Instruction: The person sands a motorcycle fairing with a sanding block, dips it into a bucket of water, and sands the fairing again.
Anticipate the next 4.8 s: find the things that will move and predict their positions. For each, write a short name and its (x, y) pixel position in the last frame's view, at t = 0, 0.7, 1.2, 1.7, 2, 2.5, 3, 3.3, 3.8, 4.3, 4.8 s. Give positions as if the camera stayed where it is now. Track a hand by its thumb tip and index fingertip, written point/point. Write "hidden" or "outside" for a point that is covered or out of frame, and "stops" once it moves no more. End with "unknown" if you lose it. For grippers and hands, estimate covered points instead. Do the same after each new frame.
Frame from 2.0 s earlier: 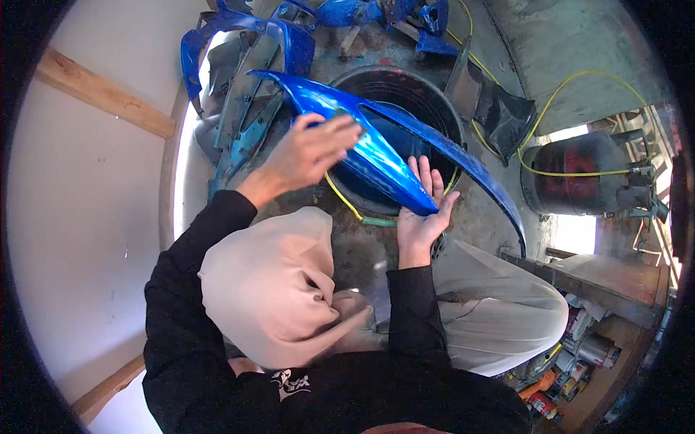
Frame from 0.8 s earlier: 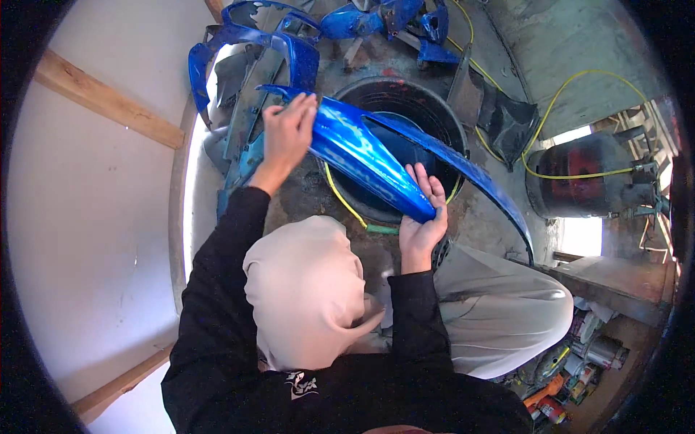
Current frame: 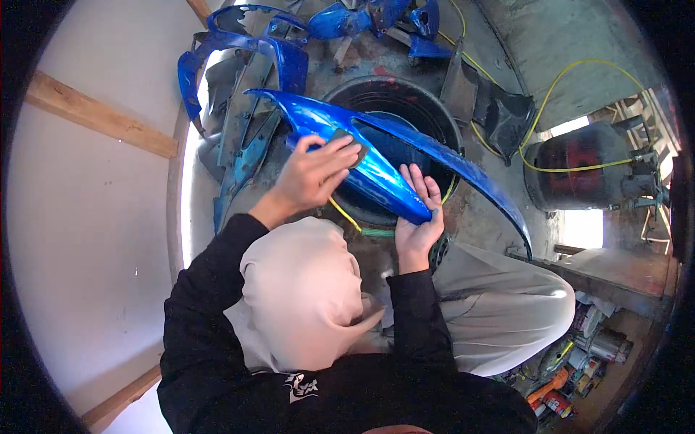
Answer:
long forked blue motorcycle fairing: (367, 155) (360, 152) (355, 150) (363, 154) (362, 152) (355, 149) (356, 147) (358, 153) (356, 150) (348, 133) (357, 155)
small dark sanding block: (347, 144) (336, 134) (341, 131) (346, 129) (349, 127) (433, 207) (428, 207) (425, 208) (423, 205) (376, 149) (336, 141)
left hand: (339, 154)/(350, 142) (318, 143)/(330, 129) (329, 136)/(339, 126) (349, 145)/(352, 135) (369, 168)/(374, 149) (408, 214)/(412, 197) (386, 199)/(391, 180) (409, 217)/(417, 200) (408, 212)/(414, 195) (376, 174)/(380, 157) (353, 165)/(357, 149)
right hand: (429, 194)/(425, 173) (435, 193)/(425, 171) (433, 193)/(421, 170) (434, 193)/(426, 170) (433, 191)/(427, 169) (443, 188)/(423, 169) (446, 188)/(422, 172) (449, 187)/(425, 171) (449, 189)/(427, 177) (428, 190)/(434, 171) (433, 196)/(441, 172)

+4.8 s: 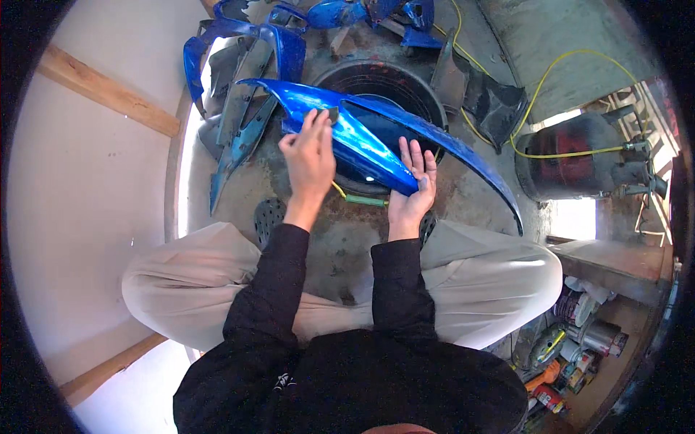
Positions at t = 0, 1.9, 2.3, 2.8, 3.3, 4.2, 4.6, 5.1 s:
long forked blue motorcycle fairing: (349, 130) (348, 123) (355, 133) (350, 130) (348, 129) (351, 131) (350, 132) (364, 141)
small dark sanding block: (329, 115) (372, 139) (352, 118) (330, 97) (353, 120) (397, 168) hidden hidden
left hand: (344, 136)/(348, 123) (366, 146)/(371, 136) (334, 114)/(341, 107) (331, 107)/(337, 98) (372, 159)/(374, 140) (384, 165)/(393, 151) (387, 166)/(394, 159) (363, 142)/(372, 132)
right hand: (419, 170)/(427, 148) (424, 169)/(440, 146) (421, 168)/(436, 145) (420, 161)/(427, 139) (432, 164)/(430, 142) (436, 166)/(433, 145) stops

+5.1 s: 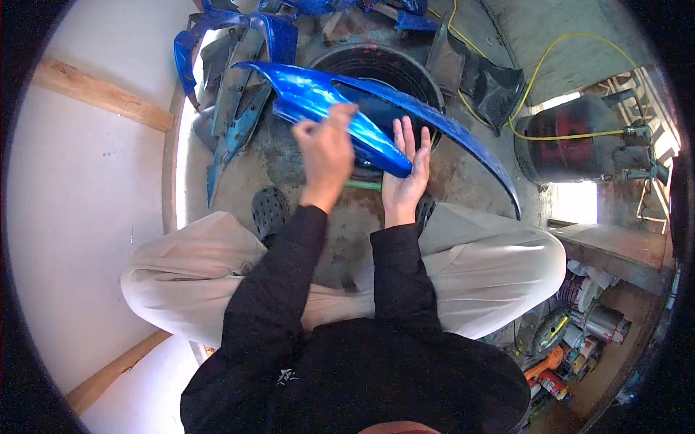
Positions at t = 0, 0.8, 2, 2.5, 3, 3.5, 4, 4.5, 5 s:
long forked blue motorcycle fairing: (354, 124) (345, 117) (329, 100) (342, 114) (325, 101) (334, 111) stops
small dark sanding block: hidden (326, 100) (359, 111) (401, 158) (340, 108) (387, 144) (402, 152) (401, 159) (385, 146)
left hand: (353, 124)/(361, 113) (336, 122)/(336, 102) (366, 145)/(370, 125) (390, 171)/(398, 155) (354, 129)/(354, 112) (385, 160)/(383, 144) (397, 165)/(399, 155) (393, 165)/(394, 153) (390, 166)/(392, 154)

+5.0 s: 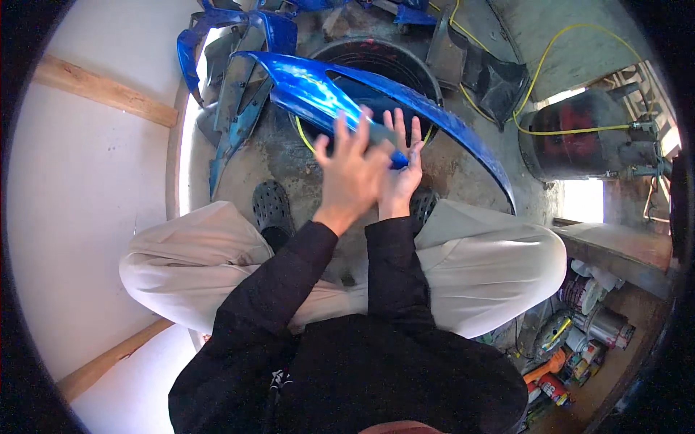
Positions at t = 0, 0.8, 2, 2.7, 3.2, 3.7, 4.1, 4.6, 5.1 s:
long forked blue motorcycle fairing: (336, 102) (335, 97) (347, 67) (341, 75) (344, 79) (345, 79) (363, 60) (536, 51) (455, 31)
small dark sanding block: (380, 137) (352, 108) hidden hidden hidden hidden hidden (344, 105) (346, 103)
left hand: (385, 157)/(388, 145) (357, 123)/(354, 115) (371, 92)/(365, 83) (371, 91)/(366, 81) (368, 85)/(363, 75) (363, 88)/(358, 77) (359, 87)/(353, 74) (345, 91)/(338, 94) (344, 88)/(337, 90)
right hand: (428, 139)/(416, 112) (425, 138)/(410, 110) (417, 127)/(395, 108) (408, 130)/(388, 113) (430, 137)/(388, 117) (406, 130)/(394, 114) (442, 122)/(446, 104) (663, 169)/(652, 128) (602, 56)/(587, 18)

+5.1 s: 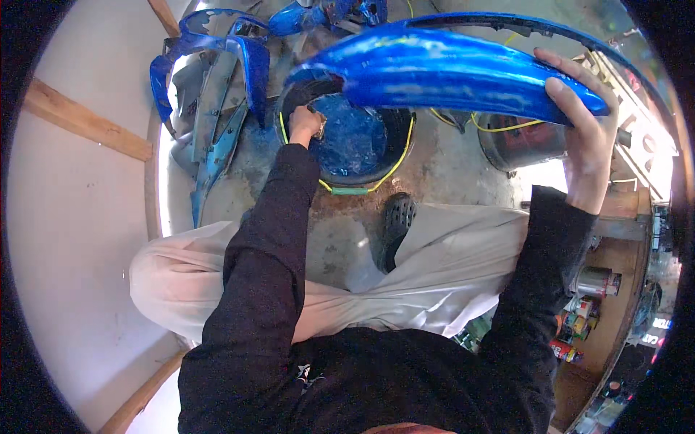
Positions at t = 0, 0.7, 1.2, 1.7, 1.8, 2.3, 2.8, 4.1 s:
long forked blue motorcycle fairing: (445, 65) (390, 113) (405, 113) (406, 97) (403, 95) (409, 101) (418, 98) (406, 105)
small dark sanding block: (319, 125) (307, 106) (311, 114) hidden hidden hidden hidden hidden
left hand: (317, 110)/(310, 113) (308, 112)/(305, 113) (325, 119)/(308, 126) (358, 87)/(362, 107) (383, 69)/(383, 96) (323, 99)/(317, 107) (409, 48)/(412, 73) (346, 79)/(351, 96)
right hand: (555, 78)/(545, 48) (431, 106)/(429, 92) (509, 122)/(464, 118) (499, 94)/(444, 92) (495, 89)/(439, 87) (499, 84)/(439, 80) (483, 72)/(438, 61) (482, 86)/(435, 85)

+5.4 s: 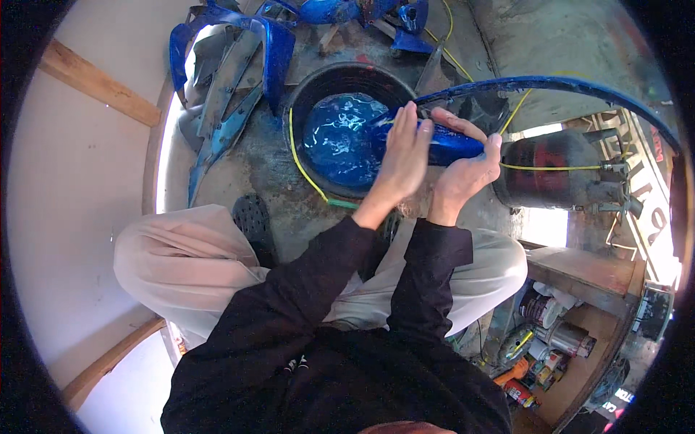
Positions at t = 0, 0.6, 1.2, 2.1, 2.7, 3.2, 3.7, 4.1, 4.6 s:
long forked blue motorcycle fairing: (434, 139) (416, 137) (439, 140) (423, 128) (441, 126) (445, 122) (444, 126) (440, 123) (435, 124)
small dark sanding block: hidden hidden hidden hidden hidden hidden hidden (345, 133) (360, 130)
left hand: (417, 120)/(402, 106) (364, 112)/(356, 119) (428, 86)/(424, 106) (404, 129)/(401, 118) (341, 120)/(336, 116) (357, 139)/(352, 138) (340, 127)/(338, 126) (343, 116)/(336, 111) (345, 107)/(359, 110)
right hand: (499, 134)/(448, 120) (507, 146)/(461, 134) (512, 139)/(464, 112) (517, 127)/(467, 119) (542, 143)/(508, 164) (549, 166)/(515, 179) (547, 169)/(514, 179) (552, 166)/(515, 175) (564, 184)/(527, 190)

